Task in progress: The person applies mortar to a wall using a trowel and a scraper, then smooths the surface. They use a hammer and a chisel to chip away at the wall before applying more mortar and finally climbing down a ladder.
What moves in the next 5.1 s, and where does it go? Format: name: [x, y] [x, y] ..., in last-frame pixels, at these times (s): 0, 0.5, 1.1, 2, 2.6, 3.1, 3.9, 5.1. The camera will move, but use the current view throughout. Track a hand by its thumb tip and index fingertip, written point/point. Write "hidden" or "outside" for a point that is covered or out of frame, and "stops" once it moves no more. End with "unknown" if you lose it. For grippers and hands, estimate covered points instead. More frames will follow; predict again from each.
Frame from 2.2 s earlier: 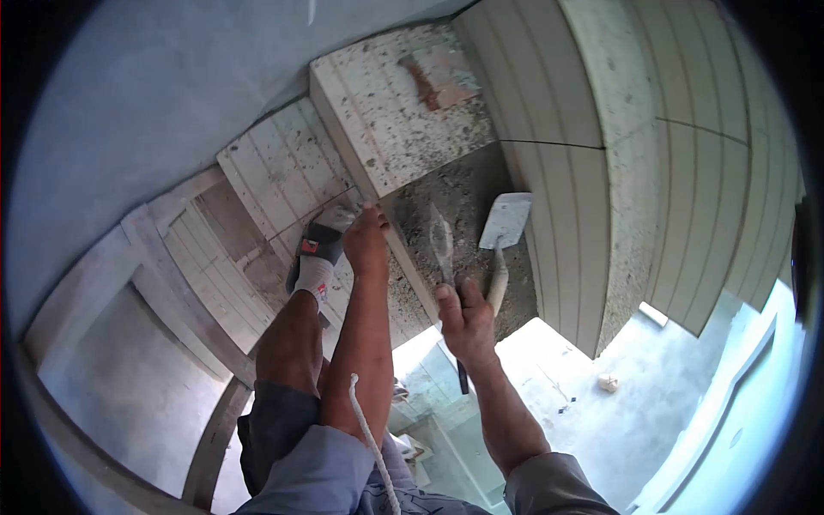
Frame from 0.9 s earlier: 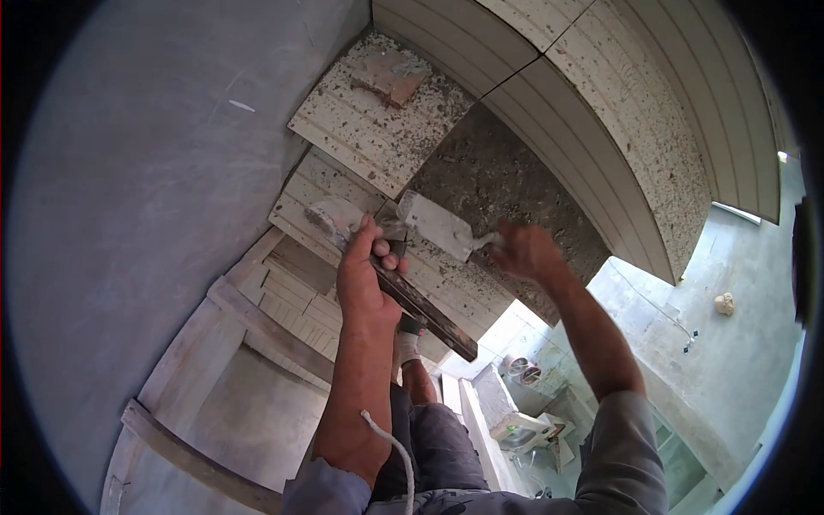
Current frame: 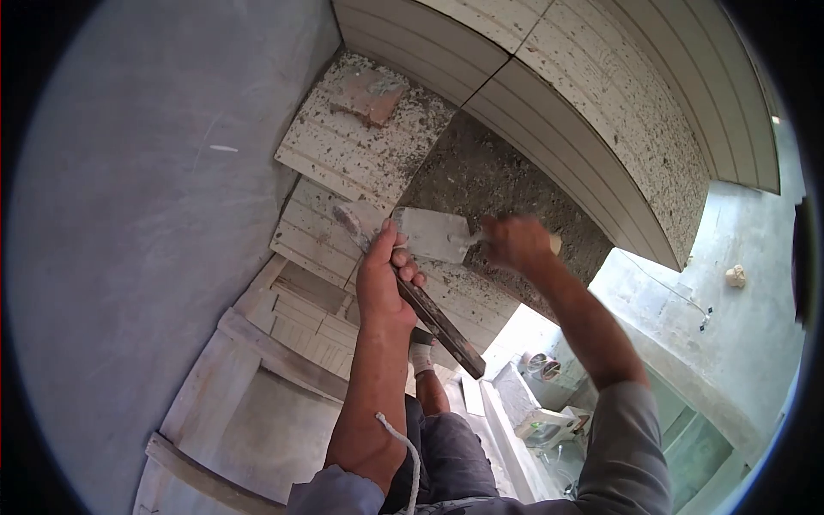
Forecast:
steel trowel with wooden handle: [451, 239] [474, 236] [471, 211] [452, 168] [489, 188] [433, 166] [455, 167] [561, 251]
masonry hammer with dark handle: [409, 291] [409, 288] [420, 290] [432, 285] [420, 287] [407, 281] [425, 288] [450, 299]
left hand: [385, 222]/[395, 239] [382, 214]/[395, 233] [402, 218]/[410, 238] [416, 213]/[424, 232] [409, 213]/[415, 234] [388, 211]/[399, 230] [412, 216]/[420, 236] [444, 221]/[449, 242]
right hand: [489, 245]/[494, 231] [511, 250]/[518, 237] [509, 225]/[513, 208] [456, 196]/[455, 202] [500, 216]/[503, 222] [450, 198]/[463, 200] [465, 188]/[470, 200] [561, 268]/[565, 277]

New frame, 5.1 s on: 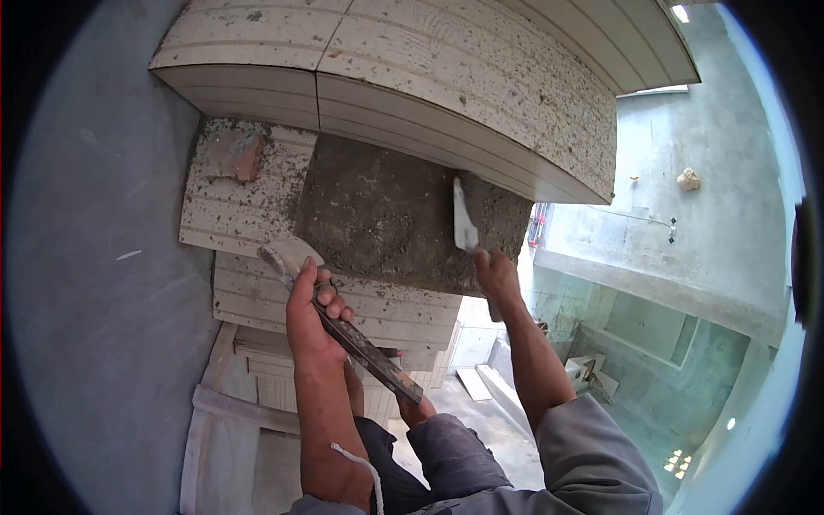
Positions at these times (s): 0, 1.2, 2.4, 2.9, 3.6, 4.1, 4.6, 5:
steel trowel with wooden handle: [465, 232] [460, 236] [367, 202] [410, 212] [469, 228] [467, 226] [468, 233] [499, 245]
masonry hammer with dark handle: [337, 327] [340, 332] [324, 333] [342, 330] [370, 338] [385, 342] [395, 343] [388, 349]
left hand: [304, 258]/[319, 274] [312, 266]/[326, 280] [288, 269]/[302, 281] [308, 265]/[322, 278] [345, 268]/[356, 284] [366, 273]/[372, 288] [380, 278]/[388, 292] [372, 283]/[380, 296]
right hand: [473, 248]/[484, 254] [465, 257]/[480, 263] [381, 219]/[403, 223] [440, 229]/[455, 234] [484, 245]/[495, 247] [486, 244]/[494, 251] [490, 249]/[498, 258] [511, 261]/[514, 274]

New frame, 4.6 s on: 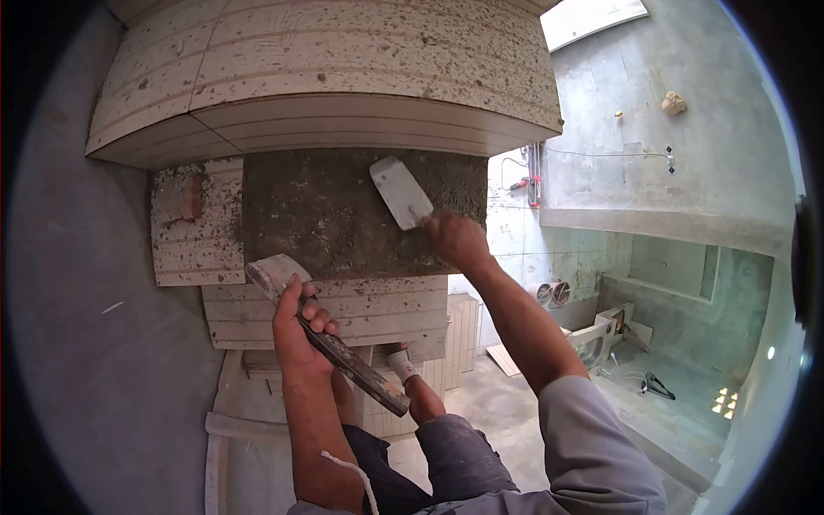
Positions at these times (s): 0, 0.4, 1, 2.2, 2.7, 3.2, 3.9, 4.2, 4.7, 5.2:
steel trowel with wooden handle: [409, 209] [449, 212] [491, 212] [487, 202] [504, 209] [477, 197] [471, 200] [477, 201] [501, 224] [475, 215]
masonry hammer with dark handle: [323, 341] [316, 348] [317, 347] [303, 349] [300, 348] [295, 348] hidden hidden hidden [299, 346]
left hand: [293, 278]/[306, 290] [283, 285]/[299, 297] [285, 284]/[300, 296] [267, 283]/[282, 297] stops
right hand: [436, 220]/[452, 227] [464, 227]/[477, 240] [503, 228]/[513, 243] [469, 212]/[477, 210] [476, 200]/[471, 206] [450, 199]/[460, 208] [453, 207]/[457, 213] [454, 214]/[461, 215] [472, 234]/[477, 237] [451, 234]/[458, 235]

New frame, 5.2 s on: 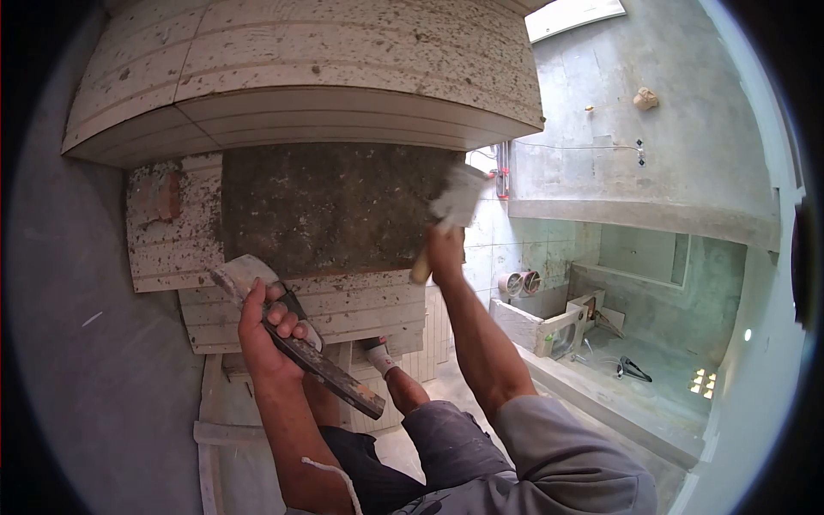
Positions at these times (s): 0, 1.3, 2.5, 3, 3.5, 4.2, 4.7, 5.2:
steel trowel with wooden handle: [456, 209] [281, 237] [282, 230] [279, 232] [251, 216] [284, 217] [271, 218] [239, 230]
masonry hammer with dark handle: [295, 346] [259, 344] [237, 349] [229, 351] [237, 352] [243, 350] [235, 352] [228, 359]
left hand: [254, 281]/[270, 294] [216, 290]/[233, 299] [195, 302]/[215, 306] [190, 305]/[209, 310] [195, 307]/[214, 311] [206, 301]/[224, 308] [194, 302]/[212, 309] [184, 312]/[206, 316]
right hand: [432, 227]/[439, 228] [307, 268]/[315, 261] [296, 230]/[317, 210] [294, 236]/[315, 218] [281, 222]/[290, 249] [314, 267]/[335, 269] [302, 283]/[322, 267] [268, 282]/[281, 263]

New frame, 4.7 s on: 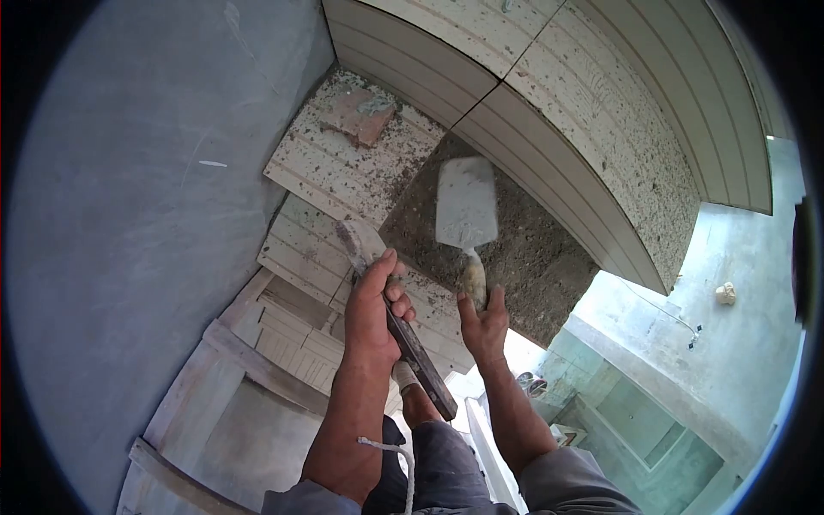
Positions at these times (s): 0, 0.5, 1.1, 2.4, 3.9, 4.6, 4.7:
steel trowel with wooden handle: [467, 225] [427, 210] [448, 204] [442, 204] [437, 194] [433, 190] [430, 190]
masonry hammer with dark handle: [395, 323] [382, 325] [389, 331] [377, 334] [382, 331] hidden hidden
left hand: [387, 254]/[394, 270] [370, 254]/[381, 271] [382, 257]/[390, 271] [361, 265]/[372, 279] [366, 265]/[377, 279] unknown
right hand: [459, 295]/[480, 293] [423, 271]/[444, 264] [423, 271]/[445, 265] [411, 272]/[423, 270] [404, 268]/[414, 260] [411, 257]/[420, 255] [415, 260]/[423, 257]

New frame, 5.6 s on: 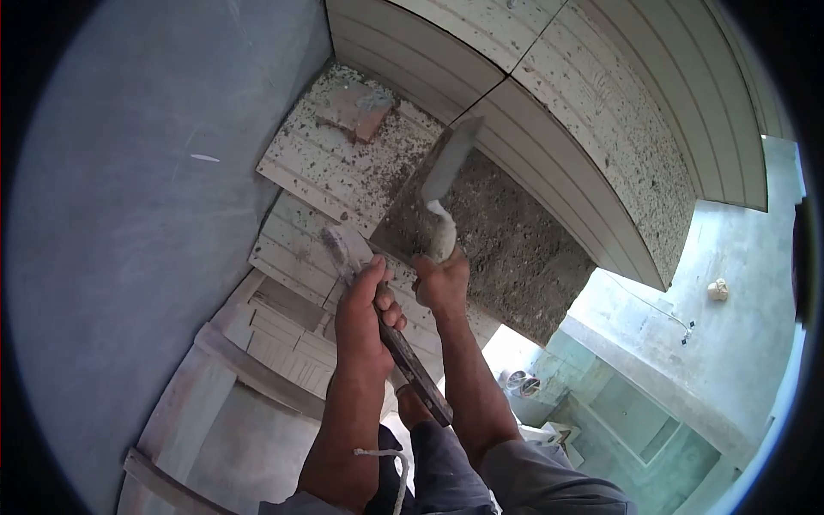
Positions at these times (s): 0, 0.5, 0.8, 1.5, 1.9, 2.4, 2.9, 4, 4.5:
left hand: [374, 263]/[384, 280] [377, 262]/[386, 278] [383, 258]/[391, 273] [386, 257]/[394, 274] [383, 254]/[391, 271] [382, 257]/[390, 274] [384, 260]/[392, 277] [385, 248]/[393, 266] [378, 259]/[386, 277]

